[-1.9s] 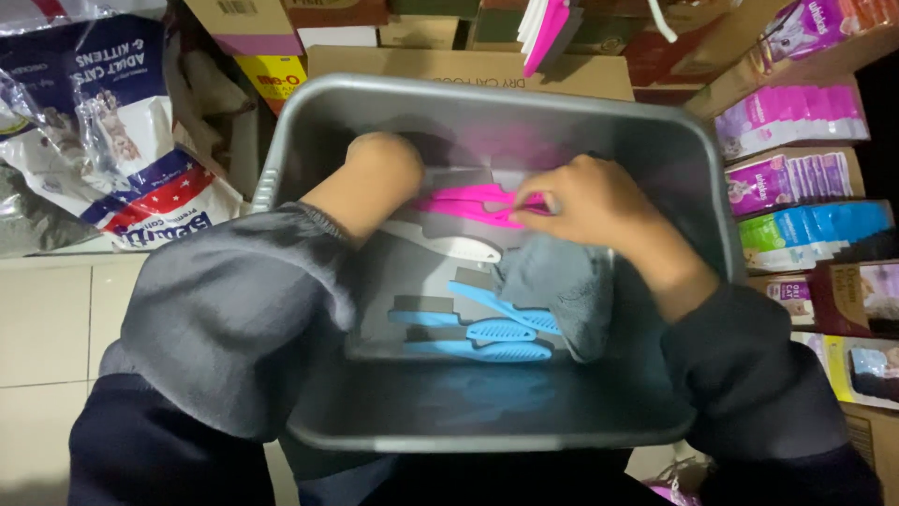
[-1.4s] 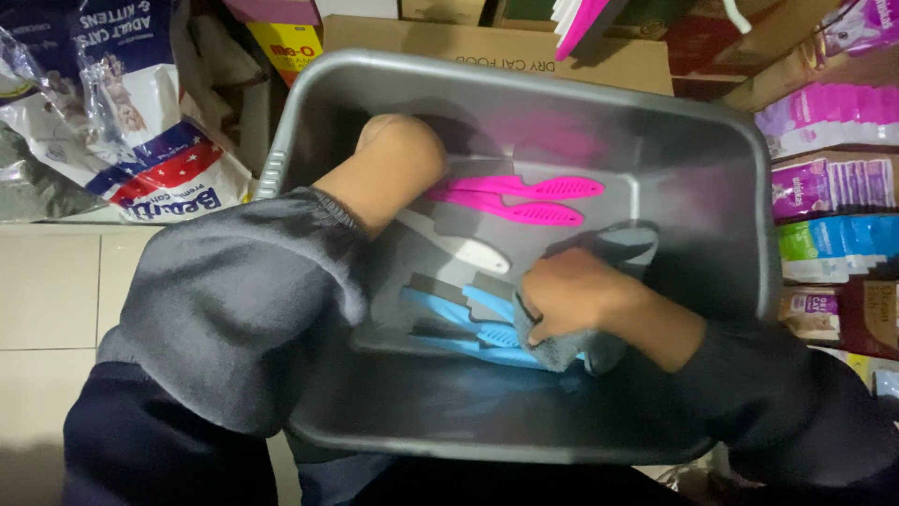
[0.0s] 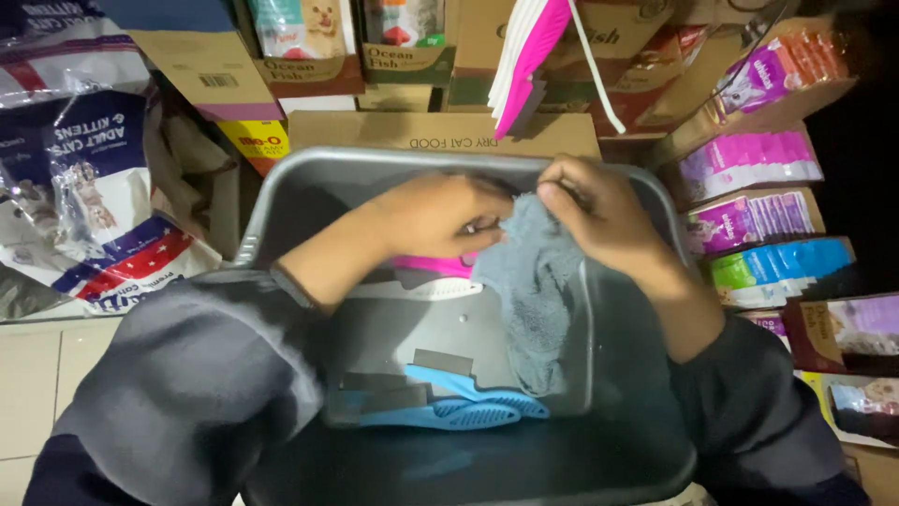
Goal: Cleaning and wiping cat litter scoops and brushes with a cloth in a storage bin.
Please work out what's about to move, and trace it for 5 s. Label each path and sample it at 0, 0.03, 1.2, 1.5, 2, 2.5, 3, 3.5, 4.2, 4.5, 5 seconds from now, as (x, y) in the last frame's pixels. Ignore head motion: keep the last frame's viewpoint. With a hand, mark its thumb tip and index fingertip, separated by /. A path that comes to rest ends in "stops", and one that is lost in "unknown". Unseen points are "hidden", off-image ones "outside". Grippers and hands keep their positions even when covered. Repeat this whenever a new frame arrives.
pink flea comb: (531, 59) (531, 59) (579, 111) (597, 110) (576, 109) (552, 121) (592, 108) (663, 109) (658, 128) (657, 136) (716, 117)
left hand: (499, 239)/(495, 232) (502, 236)/(502, 229) (516, 232)/(492, 226) (518, 236)/(493, 228) (517, 237)/(496, 231) (513, 239)/(489, 227) stops
right hand: (543, 185)/(543, 194) (546, 178)/(547, 185) (558, 116)/(595, 77) (575, 109)/(614, 68) (597, 126)/(584, 81) (572, 125)/(555, 93) (670, 115)/(638, 78) (730, 91)/(706, 73) (728, 113)/(673, 105) (733, 110)/(692, 86) (803, 56)/(717, 88)

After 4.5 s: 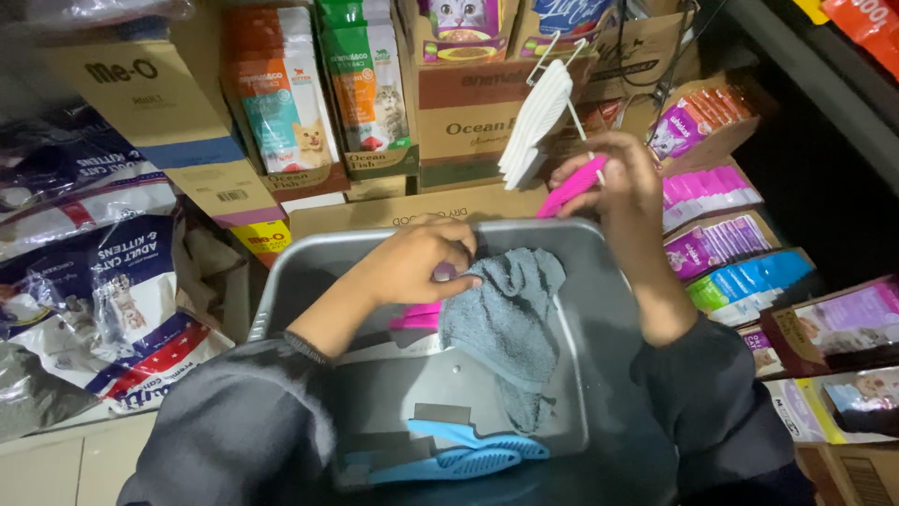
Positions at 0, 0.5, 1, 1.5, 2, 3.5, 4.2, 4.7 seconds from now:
gray-blue cloth: (506, 323) (503, 320) (502, 320) (502, 320) (502, 321) (499, 316) (482, 316) (493, 316)
pink flea comb: (573, 186) (615, 166) (640, 126) (624, 173) (630, 173) (737, 228) (476, 290) (468, 268)
left hand: (476, 284)/(461, 280) (475, 281)/(458, 279) (476, 285)/(450, 281) (475, 285)/(452, 279) (475, 285)/(450, 280) (471, 274)/(440, 273) (449, 210)/(466, 209) (494, 251)/(482, 223)
right hand: (618, 160)/(592, 145) (658, 115)/(610, 144) (664, 97)/(624, 118) (656, 134)/(626, 159) (687, 105)/(667, 136) (788, 107)/(751, 139) (474, 221)/(473, 183) (503, 184)/(502, 185)

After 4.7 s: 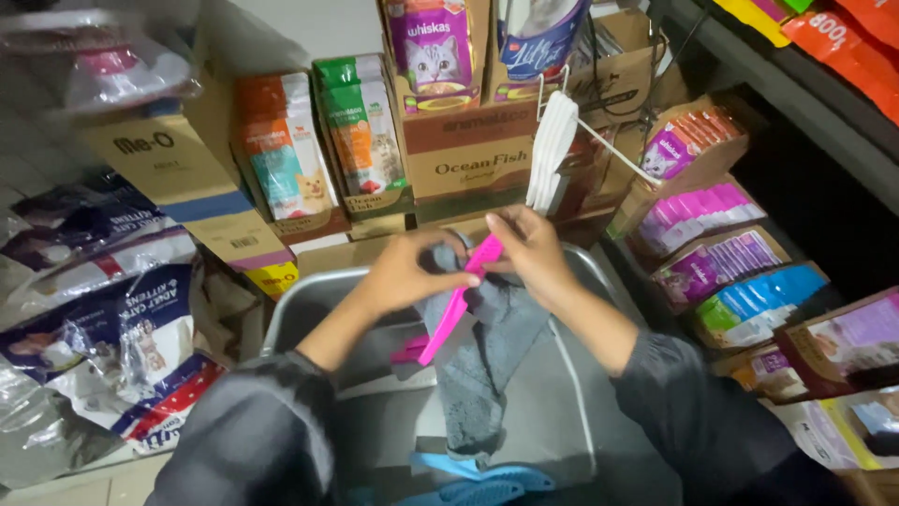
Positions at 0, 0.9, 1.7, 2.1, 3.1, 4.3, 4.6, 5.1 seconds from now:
gray-blue cloth: (480, 344) (479, 317) (468, 302) (480, 293) (491, 301) (510, 312) (502, 318) (516, 287)
pink flea comb: (459, 299) (426, 272) (450, 279) (449, 279) (471, 299) (460, 252) (432, 226) (458, 255)
left hand: (478, 281)/(467, 256) (430, 246)/(436, 245) (467, 276)/(462, 259) (458, 262)/(467, 250) (483, 303)/(475, 273) (414, 219)/(420, 201) (388, 204)/(383, 196) (417, 248)/(424, 253)
right hand: (490, 219)/(491, 219) (494, 247)/(489, 230) (470, 260)/(507, 252) (499, 233)/(512, 209) (497, 243)/(498, 220) (479, 229)/(472, 228) (477, 276)/(471, 260) (501, 220)/(528, 199)

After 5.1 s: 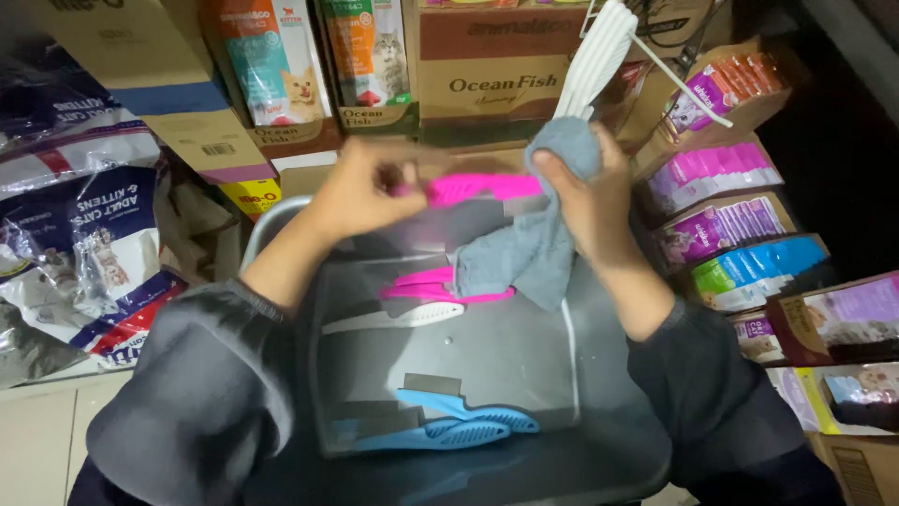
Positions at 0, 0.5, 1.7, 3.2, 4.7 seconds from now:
gray-blue cloth: (531, 232) (536, 211) (521, 240) (524, 238) (513, 273)
pink flea comb: (475, 188) (488, 150) (498, 160) (495, 147) (538, 180)
left hand: (428, 175)/(435, 183) (458, 185)/(457, 210) (449, 188)/(444, 215) (449, 182)/(442, 209) (473, 228)/(476, 198)
right hand: (524, 154)/(559, 132) (625, 122)/(583, 108) (546, 149)/(547, 156) (547, 152)/(543, 147) (493, 210)/(490, 180)

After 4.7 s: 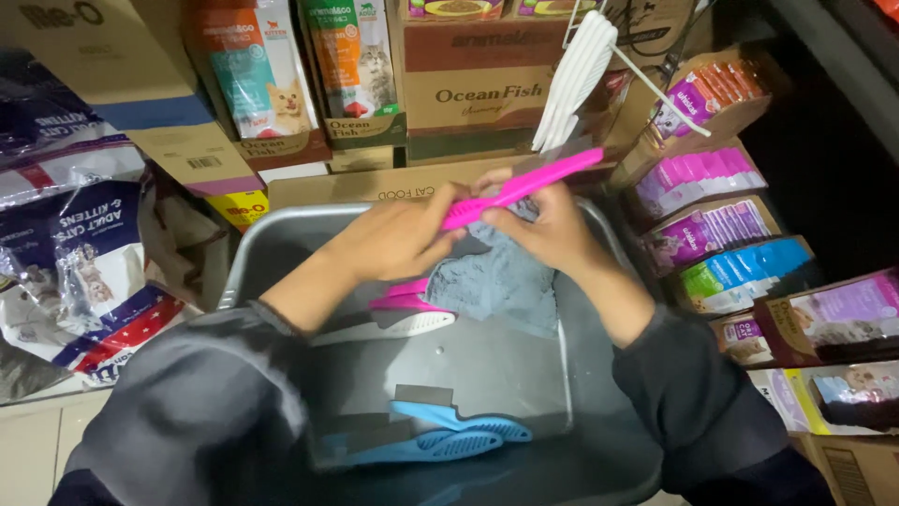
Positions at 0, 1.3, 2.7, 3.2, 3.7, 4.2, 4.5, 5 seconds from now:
gray-blue cloth: (501, 278) (499, 297) (515, 302) (516, 297) (523, 254) (537, 306) (559, 262) (546, 255)
pink flea comb: (520, 187) (450, 201) (455, 256) (444, 280) stops
left hand: (461, 235)/(464, 204) (412, 162)/(421, 144) (417, 249)/(412, 242) (466, 263)/(473, 240) (475, 258)/(471, 218) (462, 243)/(461, 229) stops
right hand: (480, 216)/(477, 187) (496, 294)/(503, 282) (501, 275)/(513, 260) (500, 239)/(494, 240) (546, 181)/(535, 152) (472, 287)/(466, 274) (459, 305)/(470, 295) (559, 128)/(600, 103)

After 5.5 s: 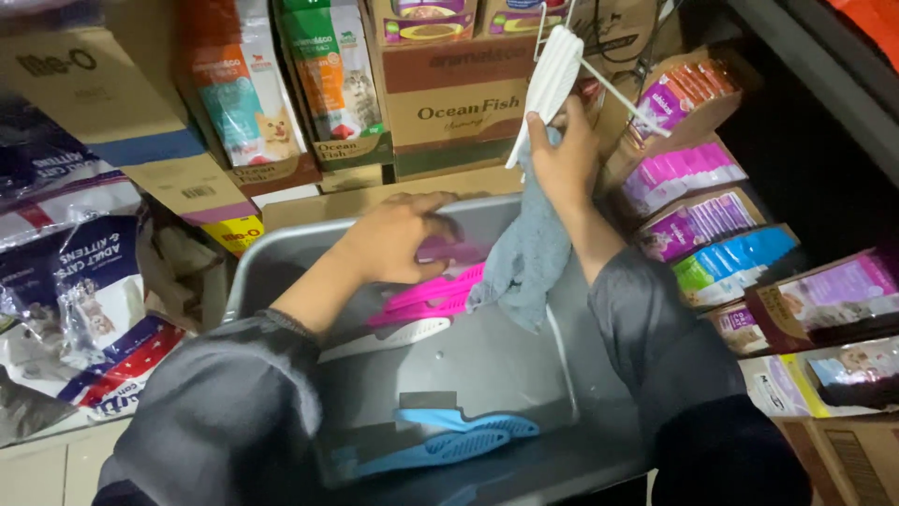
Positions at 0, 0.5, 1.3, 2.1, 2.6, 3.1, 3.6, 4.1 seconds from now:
gray-blue cloth: (531, 246) (533, 245) (549, 257) (581, 273) (575, 272) (587, 279) (606, 270) (612, 284)
white flea comb: (552, 84) (577, 94) (629, 110) (638, 132) (644, 138) (651, 145) (650, 150) (658, 153)
right hand: (533, 118)/(549, 117) (547, 131)/(553, 117) (596, 156)/(609, 145) (608, 165)/(645, 152) (616, 156)/(647, 135) (640, 165)/(651, 153) (672, 131)/(655, 175) (672, 130)/(691, 187)

